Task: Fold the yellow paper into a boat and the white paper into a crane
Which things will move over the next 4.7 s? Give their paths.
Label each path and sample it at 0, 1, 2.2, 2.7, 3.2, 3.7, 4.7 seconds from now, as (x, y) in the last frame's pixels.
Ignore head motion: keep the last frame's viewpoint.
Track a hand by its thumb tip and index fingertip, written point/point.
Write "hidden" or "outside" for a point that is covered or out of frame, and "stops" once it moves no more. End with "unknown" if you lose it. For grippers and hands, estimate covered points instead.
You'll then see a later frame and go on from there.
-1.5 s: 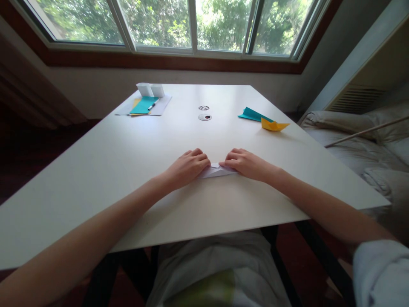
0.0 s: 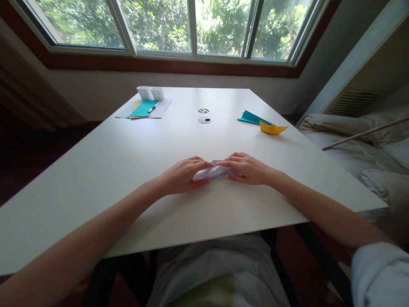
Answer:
left hand: (207, 179)/(215, 168) (210, 180)/(217, 179) (209, 168)/(216, 168) (208, 172)/(213, 171) (211, 172)/(214, 173) (212, 171)/(218, 171) (205, 175)/(219, 175)
right hand: (228, 177)/(217, 165) (226, 177)/(221, 176) (222, 165)/(221, 165) (223, 168)/(222, 170) (221, 164)/(222, 167) (221, 161)/(221, 162) (240, 165)/(238, 167)

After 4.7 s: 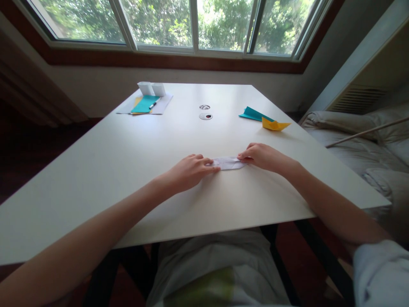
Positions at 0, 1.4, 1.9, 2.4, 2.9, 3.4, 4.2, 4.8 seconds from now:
left hand: (205, 170)/(220, 170) (210, 166)/(216, 163) (215, 173)/(222, 171) (215, 171)/(220, 171) (213, 170)/(219, 171) (214, 167)/(216, 170) (214, 172)/(221, 169) (213, 176)/(221, 174)
right hand: (241, 160)/(239, 163) (226, 164)/(222, 163) (229, 160)/(224, 159) (228, 170)/(224, 168) (227, 172)/(222, 168) (225, 173)/(220, 166) (223, 159)/(222, 163) (227, 162)/(223, 161)

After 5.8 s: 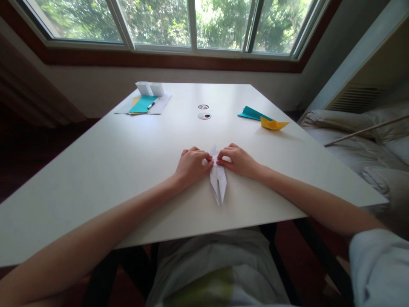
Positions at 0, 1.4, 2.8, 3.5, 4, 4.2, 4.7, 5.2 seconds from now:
white folded origami paper: (217, 173) (217, 173) (216, 166) (212, 162) (220, 176) (219, 175) (218, 175) (219, 172)
left hand: (212, 161)/(211, 163) (216, 193)/(214, 161) (206, 168)/(198, 168) (206, 166)/(200, 168) (214, 177)/(216, 168) (215, 170)/(214, 168) (214, 166)/(209, 158) (212, 166)/(210, 164)
right hand: (217, 162)/(219, 162) (220, 194)/(214, 161) (230, 174)/(226, 171) (233, 173)/(230, 175) (222, 170)/(219, 170) (221, 169)/(221, 171) (220, 168)/(222, 153) (222, 168)/(225, 162)

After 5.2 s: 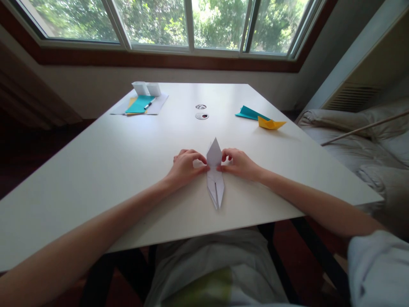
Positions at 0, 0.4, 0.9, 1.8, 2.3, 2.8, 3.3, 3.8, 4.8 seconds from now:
white folded origami paper: (215, 173) (215, 174) (215, 176) (211, 173) (210, 167) (221, 146) (214, 174) (213, 160) (211, 160)
left hand: (208, 167)/(206, 165) (208, 168)/(210, 168) (206, 176)/(211, 176) (211, 170)/(207, 162) (210, 167)/(209, 151) (207, 155)/(206, 150) (207, 171)/(211, 167) (207, 169)/(210, 171) (210, 166)/(211, 164)
right hand: (218, 169)/(221, 163) (220, 167)/(219, 168) (223, 170)/(217, 173) (216, 180)/(213, 166) (214, 169)/(220, 154) (225, 146)/(225, 146) (221, 167)/(215, 167) (219, 168)/(216, 170) (215, 165)/(212, 162)

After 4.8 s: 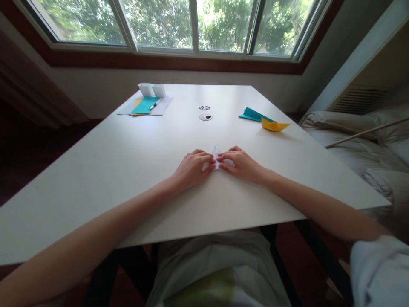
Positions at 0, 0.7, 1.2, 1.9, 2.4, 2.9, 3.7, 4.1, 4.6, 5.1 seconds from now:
white folded origami paper: (215, 159) (216, 161) (215, 160) (215, 162) (215, 145) (219, 144) (218, 146) (215, 145) (217, 142) (213, 143)
left hand: (215, 166)/(216, 164) (214, 168)/(215, 164) (209, 162)/(210, 158) (213, 166)/(209, 162) (210, 155)/(205, 152) (221, 165)/(215, 157) (214, 157)/(214, 156) (214, 157)/(211, 152) (213, 155)/(213, 156) (215, 156)/(215, 155)
right hand: (220, 165)/(216, 161) (222, 167)/(216, 161) (221, 168)/(217, 161) (218, 169)/(216, 164) (221, 155)/(221, 152) (222, 160)/(220, 157) (222, 159)/(223, 157) (221, 161)/(219, 159) (221, 159)/(223, 157) (222, 160)/(224, 154)

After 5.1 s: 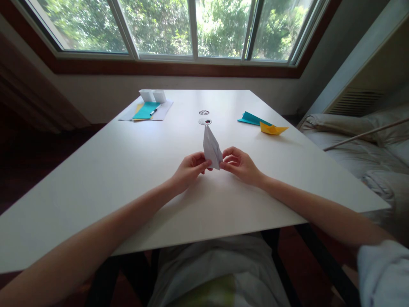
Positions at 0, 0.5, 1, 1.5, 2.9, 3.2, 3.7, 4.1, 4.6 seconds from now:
white folded origami paper: (212, 149) (215, 150) (214, 150) (215, 153) (218, 164) (217, 162) (217, 165) (217, 170) (216, 175)
left hand: (213, 162)/(214, 160) (217, 166)/(214, 164) (213, 160)/(213, 161) (214, 165)/(209, 152) (218, 171)/(216, 171) (217, 170)/(213, 172) (214, 170)/(213, 159) (212, 172)/(210, 170) (212, 176)/(211, 176)
right hand: (221, 166)/(223, 160) (218, 169)/(220, 166) (221, 166)/(221, 162) (219, 167)/(218, 158) (221, 161)/(227, 165) (219, 169)/(217, 165) (219, 169)/(219, 157) (218, 171)/(221, 167) (223, 173)/(219, 174)

